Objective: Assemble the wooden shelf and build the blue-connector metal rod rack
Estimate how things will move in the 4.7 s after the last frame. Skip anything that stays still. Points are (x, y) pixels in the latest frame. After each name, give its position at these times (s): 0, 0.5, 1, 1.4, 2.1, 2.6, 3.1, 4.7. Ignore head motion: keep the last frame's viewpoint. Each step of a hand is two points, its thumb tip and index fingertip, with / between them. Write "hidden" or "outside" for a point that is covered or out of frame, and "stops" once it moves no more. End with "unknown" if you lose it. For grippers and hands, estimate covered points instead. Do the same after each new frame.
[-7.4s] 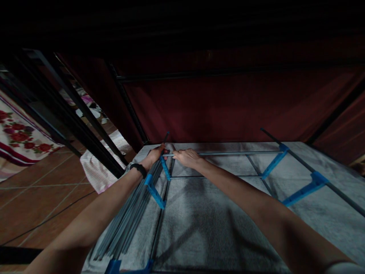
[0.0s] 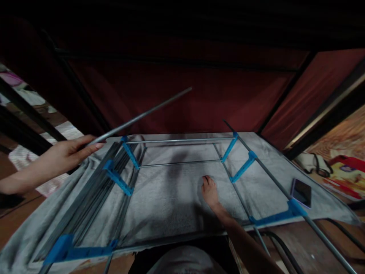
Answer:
silver metal rod: (137, 119) (169, 160) (176, 172) (180, 179) (182, 175) (175, 170) (176, 175) (175, 169)
left hand: (102, 148)/(104, 147) (178, 164)/(179, 165) unknown
right hand: (205, 186)/(202, 178) (207, 185)/(203, 178) (207, 186)/(203, 178) (207, 186)/(203, 179) (208, 185)/(207, 180) (218, 181)/(215, 176) (220, 171)/(221, 172) (226, 166)/(227, 163)

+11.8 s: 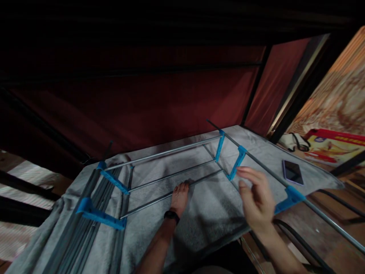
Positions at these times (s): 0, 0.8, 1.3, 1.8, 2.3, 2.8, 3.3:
silver metal rod: (178, 191) (178, 193) (175, 194) (172, 183) (170, 182) (169, 180) (168, 179)
left hand: (185, 191)/(189, 186) (186, 193)/(191, 187) (186, 192)/(189, 187) (186, 178)/(188, 174) (186, 174)/(187, 172) stops

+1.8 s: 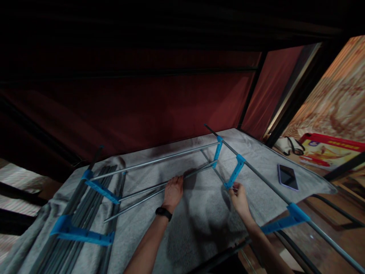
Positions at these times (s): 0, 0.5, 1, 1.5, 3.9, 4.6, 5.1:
silver metal rod: (167, 188) (164, 187) (163, 185) (162, 184) (164, 182) (173, 180) (172, 178)
left hand: (181, 183)/(183, 178) (181, 179)/(182, 176) (181, 178)/(181, 175) (180, 177)/(181, 174) (181, 177)/(182, 172) (169, 183)/(171, 177) (116, 201)/(106, 197)
right hand: (230, 189)/(233, 185) (221, 187)/(220, 180) (219, 178)/(218, 171) (217, 174)/(219, 164) (214, 172)/(216, 160) (190, 173)/(185, 171) (190, 173)/(185, 172)

